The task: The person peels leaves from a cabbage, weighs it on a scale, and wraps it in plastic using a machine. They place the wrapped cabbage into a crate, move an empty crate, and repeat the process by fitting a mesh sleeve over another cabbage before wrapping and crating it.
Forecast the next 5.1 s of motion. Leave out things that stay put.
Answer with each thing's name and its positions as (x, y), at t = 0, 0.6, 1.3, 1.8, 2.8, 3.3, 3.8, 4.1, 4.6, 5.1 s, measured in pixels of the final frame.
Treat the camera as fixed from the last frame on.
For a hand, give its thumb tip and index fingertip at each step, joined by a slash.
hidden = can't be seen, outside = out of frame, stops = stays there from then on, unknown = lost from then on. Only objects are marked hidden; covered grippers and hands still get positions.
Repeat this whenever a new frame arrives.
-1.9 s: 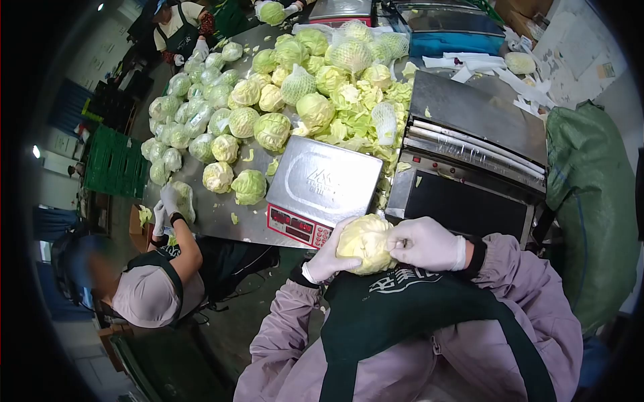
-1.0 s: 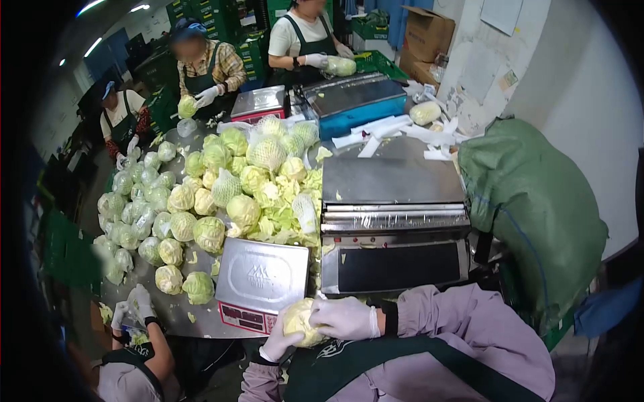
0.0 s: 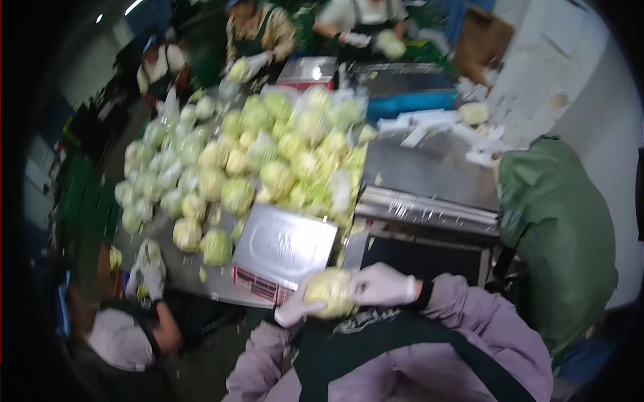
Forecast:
pale yellow cabbage: (330, 292) (312, 295) (322, 303) (325, 305) (326, 303) (315, 301) (312, 302) (318, 300) (313, 300) (287, 292)
white foam mesh sleeve: hidden hidden hidden hidden hidden hidden hidden hidden (384, 286) (341, 292)
left hand: (325, 307)/(322, 274) (302, 310)/(304, 276) (310, 316)/(314, 278) (313, 315)/(317, 281) (310, 310)/(319, 280) (291, 309)/(307, 287) (289, 310)/(308, 283) (296, 307)/(313, 279) (290, 307)/(308, 279) (259, 290)/(282, 271)
right hand: (354, 297)/(356, 295) (338, 289)/(328, 279) (352, 313)/(349, 304) (352, 316)/(352, 306) (353, 298)/(352, 296) (332, 262)/(327, 256) (331, 288)/(330, 279) (336, 292)/(336, 283) (337, 268)/(337, 267) (321, 281)/(317, 276)

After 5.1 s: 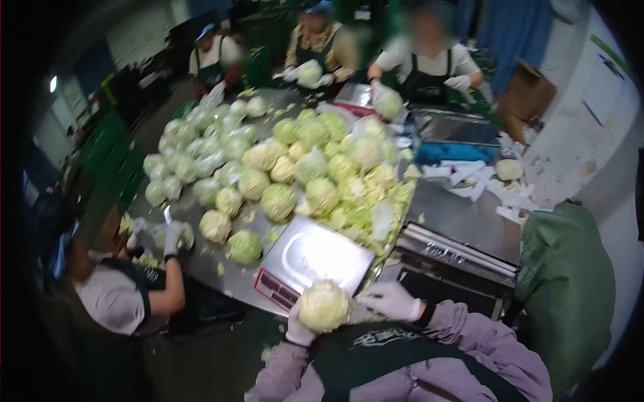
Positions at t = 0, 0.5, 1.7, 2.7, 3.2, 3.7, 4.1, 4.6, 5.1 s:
pale yellow cabbage: (324, 307) (322, 267) (316, 263) (321, 262) (390, 261) (484, 227) stops
white foam mesh sleeve: (366, 316) (413, 312) (402, 149) (344, 210) stops
left hand: (299, 300)/(322, 285) (334, 267)/(312, 245) (379, 330)/(378, 314) (285, 275)/(268, 263) (396, 281)/(380, 241) (485, 237)/(484, 207) (456, 242)/(466, 218) (446, 249)/(445, 252) (455, 213)/(467, 203)
right hand: (362, 302)/(358, 297) (391, 273)/(386, 277) (438, 155)/(441, 143) (331, 264)/(339, 248) (400, 272)/(402, 254) (491, 231)/(486, 228) (508, 255)/(505, 245) (508, 275)/(506, 277) (502, 225)/(494, 208)

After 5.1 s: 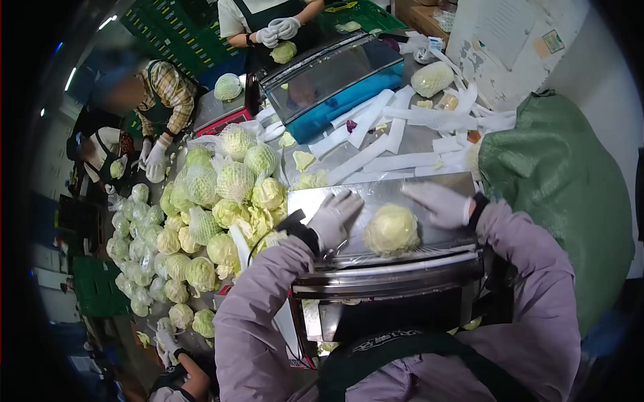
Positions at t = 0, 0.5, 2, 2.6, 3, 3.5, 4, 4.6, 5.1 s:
pale yellow cabbage: (391, 230) (395, 301) (379, 347) outside outside (471, 384) (454, 378) hidden hidden
white foam mesh sleeve: (240, 246) (240, 246) (240, 246) (240, 246) (240, 246) (240, 246) (240, 246) (240, 246) (254, 249)
left hand: (345, 226)/(359, 201) (372, 330)/(385, 308) (368, 358)/(370, 351) outside outside/(426, 396) (420, 386)/(410, 372) (393, 385)/(386, 371) (197, 311)/(200, 310) (200, 279)/(188, 283)
right hand: (429, 207)/(406, 187) (423, 324)/(404, 311) (372, 344)/(369, 346) (392, 378)/(383, 367) outside/(430, 393) (477, 384)/(474, 387) (452, 377)/(460, 377) (420, 353)/(424, 341) (251, 291)/(249, 275)

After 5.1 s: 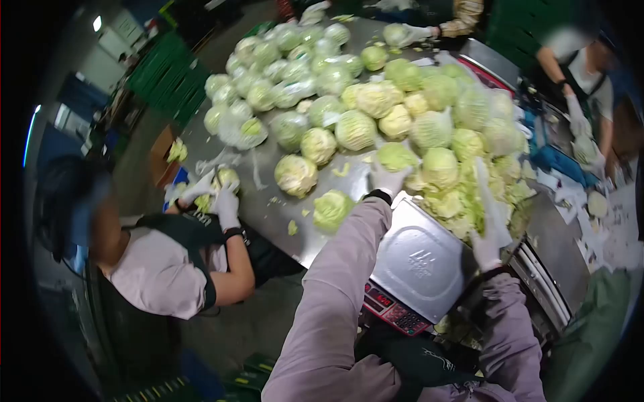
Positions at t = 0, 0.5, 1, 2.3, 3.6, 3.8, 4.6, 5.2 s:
smooth green cabbage: (333, 211) (332, 208) (407, 250) (436, 285) (578, 274) (584, 277) (584, 277) (583, 291)
left hand: (408, 170)/(369, 158) (342, 199)/(308, 187) (378, 231)/(398, 232) (396, 284)/(392, 261) (572, 285)/(583, 251) (557, 274)/(570, 256) (601, 254)/(605, 243) (561, 303)/(563, 291)
right hand: (471, 233)/(480, 218) (437, 170)/(453, 150) (412, 275)/(430, 230) outside (578, 288)/(579, 277) (580, 304)/(583, 293) (617, 291)/(621, 274) (577, 312)/(575, 289)

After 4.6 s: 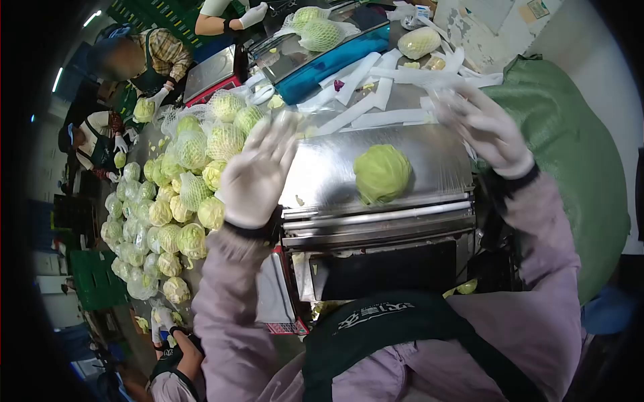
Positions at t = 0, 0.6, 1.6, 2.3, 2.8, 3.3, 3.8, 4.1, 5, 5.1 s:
smooth green cabbage: (382, 174) (386, 199) (383, 301) (394, 363) (424, 379) (488, 345) (478, 339) stops
left hand: (299, 174)/(308, 146) (370, 234)/(378, 209) (322, 301)/(326, 310) (400, 354)/(405, 346) (426, 356)/(427, 357) (455, 330)/(450, 325) (461, 317)/(454, 313) (465, 292)/(467, 283) (462, 289)/(460, 272) (463, 282)/(460, 269)
right hand: (465, 136)/(443, 108) (418, 219)/(392, 193) (446, 291)/(442, 296) (378, 323)/(372, 322) (429, 387)/(428, 357) (493, 342)/(489, 346) (475, 336)/(483, 343) (479, 340)/(487, 343) (479, 345)/(481, 351) (489, 360)/(496, 361)

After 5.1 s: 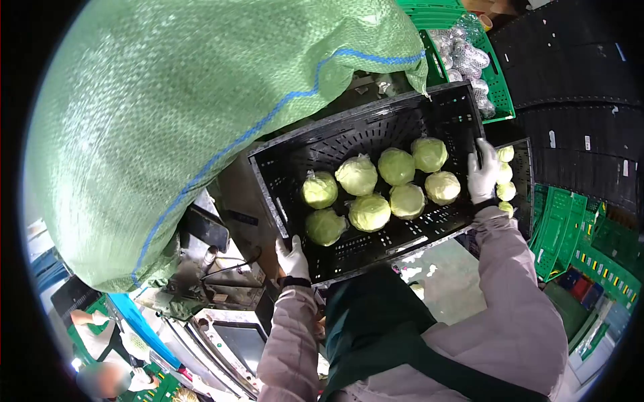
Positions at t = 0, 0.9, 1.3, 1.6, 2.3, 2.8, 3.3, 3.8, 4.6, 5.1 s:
pale yellow cabbage: (442, 187) (485, 259) (506, 278) (515, 270) (514, 250) (512, 247) (520, 242) (509, 250) (509, 250) hidden
smooth green cabbage: (429, 154) (500, 234) (526, 257) (534, 252) (528, 235) (526, 232) (529, 231) (518, 236) stops
black plastic crate: (370, 183) (455, 240) (510, 238) (532, 228) (532, 202) (530, 191) (534, 192) (521, 207) stops
left hand: (296, 235)/(281, 232) (338, 262)/(332, 263) (482, 210)/(480, 208) (530, 178)/(529, 177) (527, 168)/(520, 149) (514, 166)/(504, 158) (515, 159)/(508, 155) (509, 207)/(499, 202) (387, 284)/(385, 283) (395, 288)/(396, 285)
right hand: (471, 154)/(480, 140) (530, 245)/(527, 244) (535, 278)/(534, 277) (537, 277)/(535, 278) (522, 272)/(520, 272) (507, 281)/(503, 282) (516, 276)/(511, 277) (511, 279)/(506, 279) (516, 278)/(507, 277) (513, 274)/(502, 274)

